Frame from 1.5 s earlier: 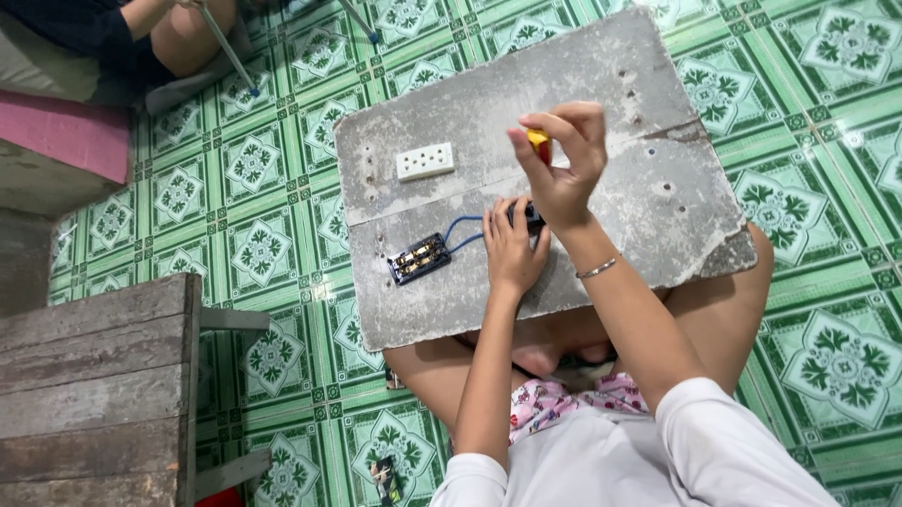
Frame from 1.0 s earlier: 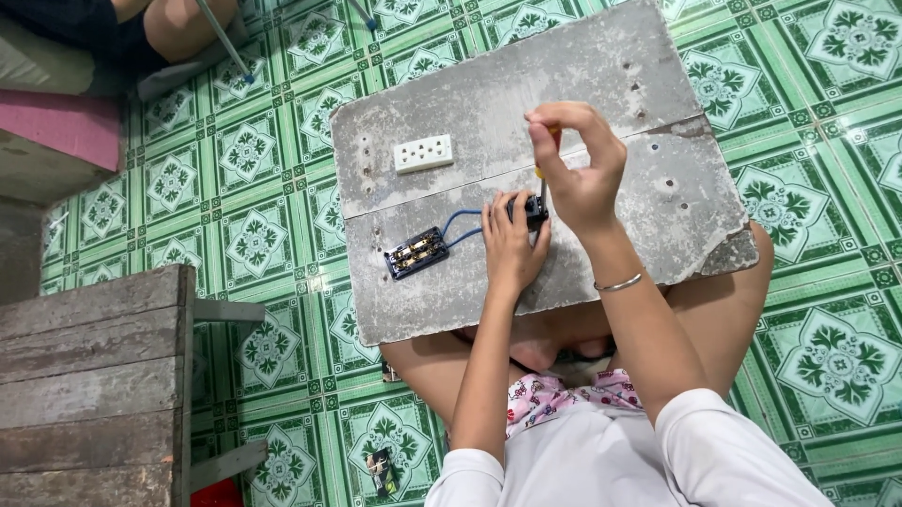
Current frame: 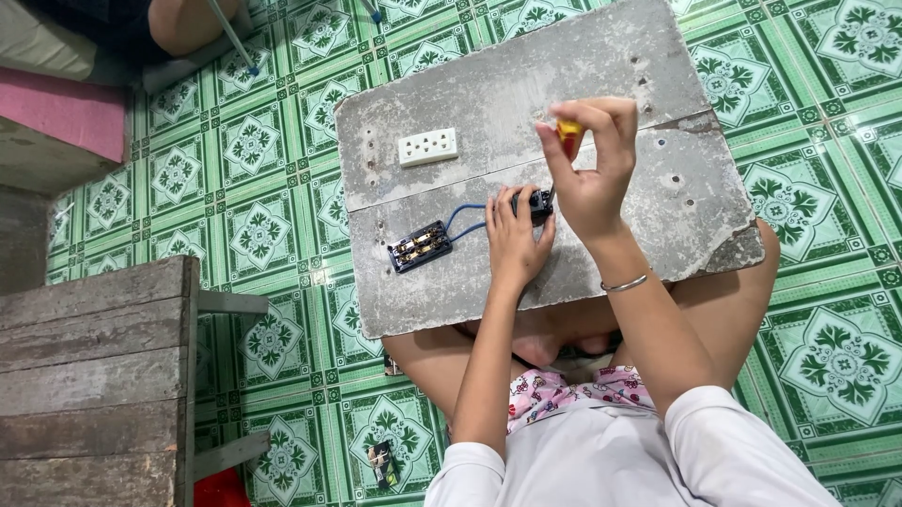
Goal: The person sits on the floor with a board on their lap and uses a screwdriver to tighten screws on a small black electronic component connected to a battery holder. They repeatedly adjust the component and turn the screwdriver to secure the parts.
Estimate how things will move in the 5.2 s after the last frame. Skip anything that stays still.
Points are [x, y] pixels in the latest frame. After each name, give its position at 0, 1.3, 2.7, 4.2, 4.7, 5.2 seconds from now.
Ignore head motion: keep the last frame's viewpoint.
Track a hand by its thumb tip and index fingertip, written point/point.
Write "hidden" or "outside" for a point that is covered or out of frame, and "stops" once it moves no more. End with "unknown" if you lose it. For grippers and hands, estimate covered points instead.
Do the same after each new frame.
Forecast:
yellow and red screwdriver: [565, 149] [555, 157] [581, 168] [556, 156] [564, 163] [552, 169]
left hand: [553, 219]/[534, 186] [549, 212]/[550, 201] [582, 161]/[605, 112] [577, 135]/[577, 112] [577, 136]/[571, 110] [590, 170]/[542, 115]
right hand: [542, 123]/[552, 106] [543, 194]/[551, 191] [549, 221]/[553, 179] [547, 222]/[547, 190] [551, 210]/[565, 194] [547, 200]/[553, 200]

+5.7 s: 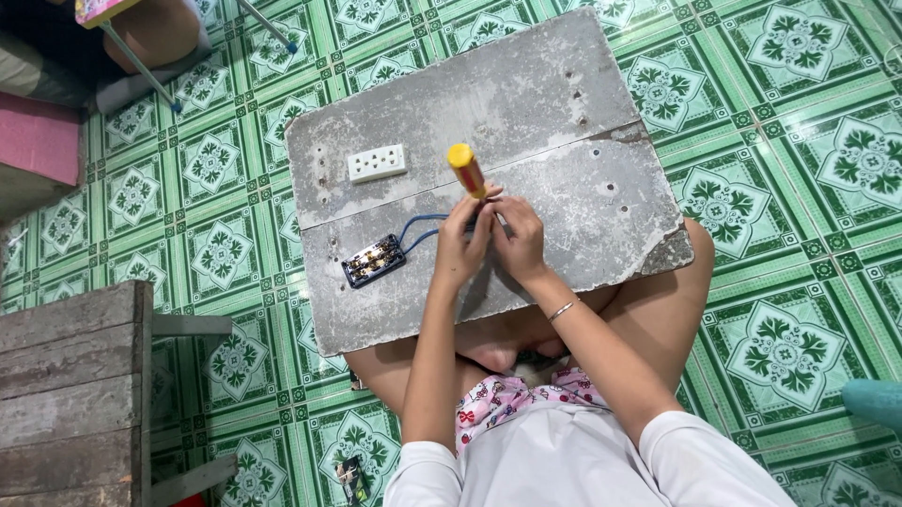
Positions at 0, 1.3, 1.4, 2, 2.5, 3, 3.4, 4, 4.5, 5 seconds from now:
yellow and red screwdriver: [471, 177] [473, 180] [469, 180] [478, 187] [493, 183] [470, 183] [473, 182] [488, 171] [476, 172] [517, 159]
left hand: [490, 207]/[500, 194] [492, 210]/[498, 207] [484, 210]/[492, 203] [495, 210]/[500, 206] [496, 211]/[494, 205] [499, 218]/[481, 203] [492, 206]/[487, 209] [490, 238]/[479, 197] [492, 234]/[478, 204] [491, 236]/[479, 206]

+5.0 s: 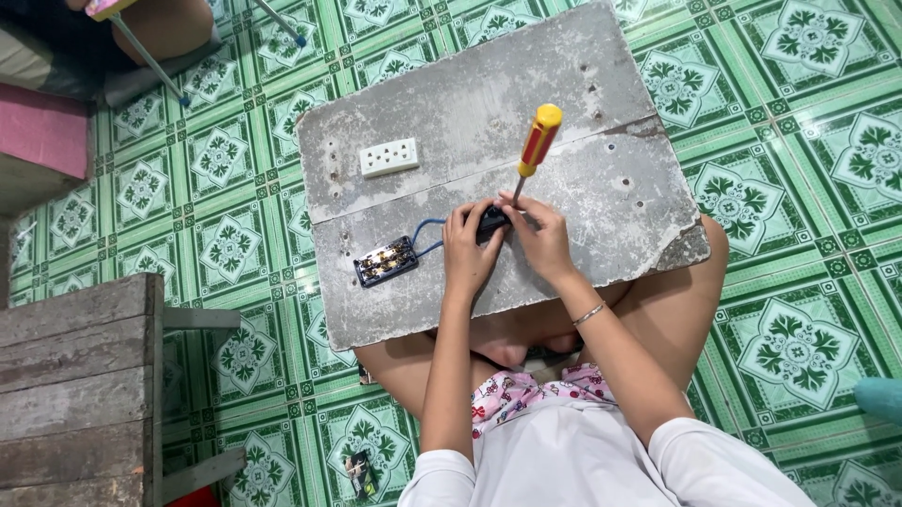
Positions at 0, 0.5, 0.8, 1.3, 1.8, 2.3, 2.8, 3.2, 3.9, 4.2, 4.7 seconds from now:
yellow and red screwdriver: [533, 154] [519, 174] [492, 176] [494, 187] [491, 183] [488, 177] [492, 172] [471, 188] [469, 161] [480, 162] [480, 159]
small black electrical component: [490, 220] [489, 219] [489, 220] [494, 224] [492, 224] [493, 223] [493, 221] [492, 216] [508, 215] stops
left hand: [504, 231]/[492, 202] [504, 232]/[492, 201] [492, 240]/[486, 194] [511, 205]/[503, 205] [509, 202]/[503, 204] [506, 202]/[502, 203] [508, 201]/[501, 199] [510, 191]/[496, 177] [469, 124]/[496, 130] [496, 126]/[520, 150] [491, 125]/[513, 142]
right hand: [500, 207]/[494, 200] [497, 211]/[495, 203] [494, 213]/[492, 205] [502, 217]/[499, 216] [502, 219]/[497, 213] [500, 220]/[495, 213] [509, 217]/[501, 211] [506, 216]/[501, 215] [500, 239]/[502, 196] [500, 226]/[506, 205] [498, 229]/[499, 204]

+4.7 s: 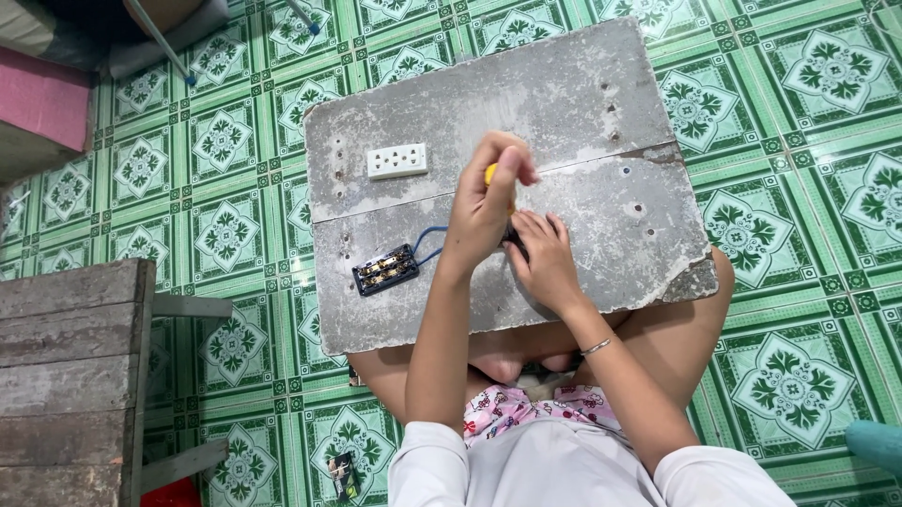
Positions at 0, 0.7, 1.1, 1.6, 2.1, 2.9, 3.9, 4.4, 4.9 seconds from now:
yellow and red screwdriver: [496, 183] [499, 195] [501, 198] [511, 197] [486, 202] [483, 201] [505, 188] [480, 193] [488, 207]
left hand: [512, 149]/[532, 168] [521, 176]/[501, 172] [480, 170]/[520, 195] [547, 176]/[540, 208] [478, 170]/[504, 167] [446, 177]/[485, 187] [487, 157]/[520, 174] [485, 179]/[495, 174] [500, 188]/[478, 185]
right hand: [504, 245]/[507, 219] [502, 245]/[506, 217] [508, 246]/[506, 218] [508, 244]/[507, 225] [503, 245]/[501, 217] [505, 245]/[502, 215] [507, 247]/[504, 221] [506, 247]/[518, 201] [505, 245]/[508, 218]

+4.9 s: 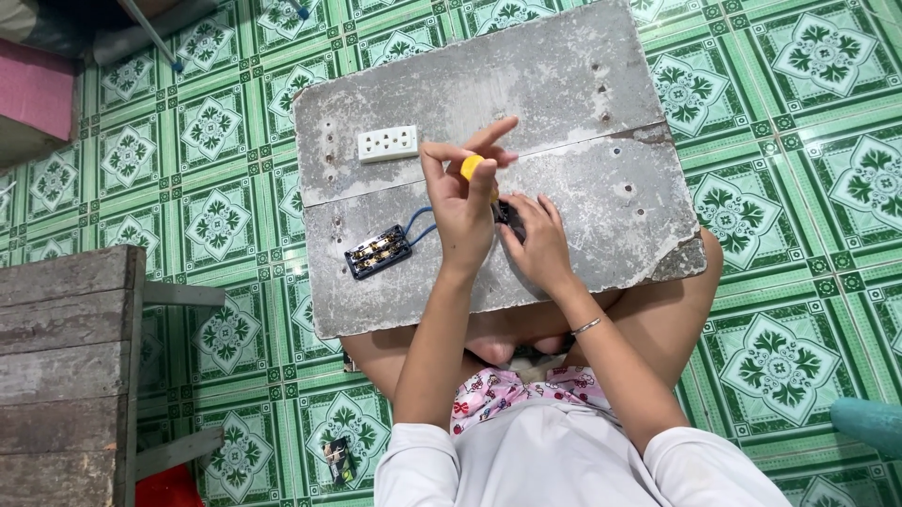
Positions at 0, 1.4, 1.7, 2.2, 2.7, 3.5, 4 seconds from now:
yellow and red screwdriver: [481, 180] [506, 182] [499, 188] [500, 181] [503, 177] [478, 201] [484, 177]
left hand: [492, 160]/[471, 158] [499, 157]/[533, 161] [483, 157]/[521, 178] [516, 174]/[500, 154] [518, 174]/[511, 145] [499, 186]/[500, 201] [499, 149]/[509, 157]

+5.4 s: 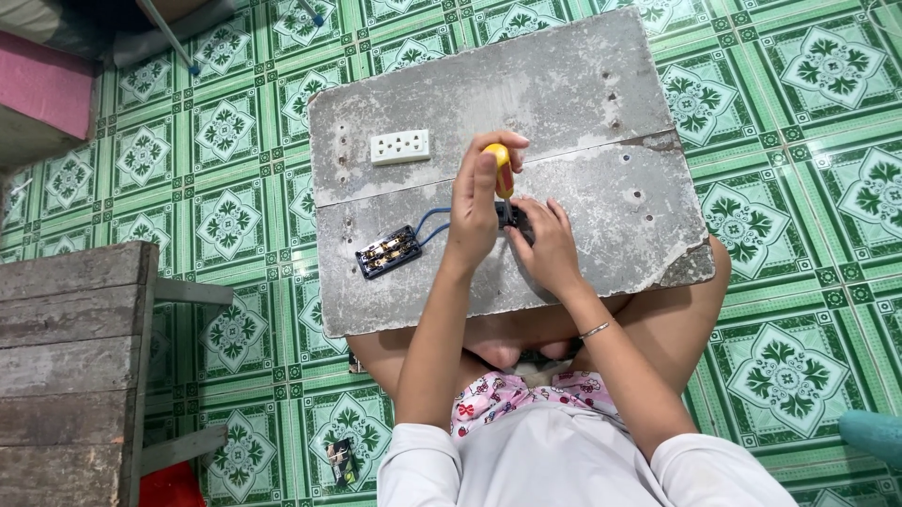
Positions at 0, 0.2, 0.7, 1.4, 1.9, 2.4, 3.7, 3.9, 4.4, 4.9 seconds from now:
yellow and red screwdriver: [503, 177] [504, 175] [526, 183] [553, 172] [513, 153] [496, 171] [491, 159] [488, 161] [490, 161] [489, 153]
small black electrical component: [509, 215] [516, 217] [482, 213] [491, 212] [477, 213] [519, 217] [517, 217] [512, 215] [524, 220] [515, 216]
left hand: [487, 156]/[525, 143] [485, 162]/[503, 142] [550, 178]/[526, 161] [571, 174]/[566, 162] [504, 146]/[535, 155] [483, 160]/[517, 176] [496, 153]/[509, 150] [486, 142]/[486, 114] [494, 126]/[519, 129] [501, 111]/[525, 115]

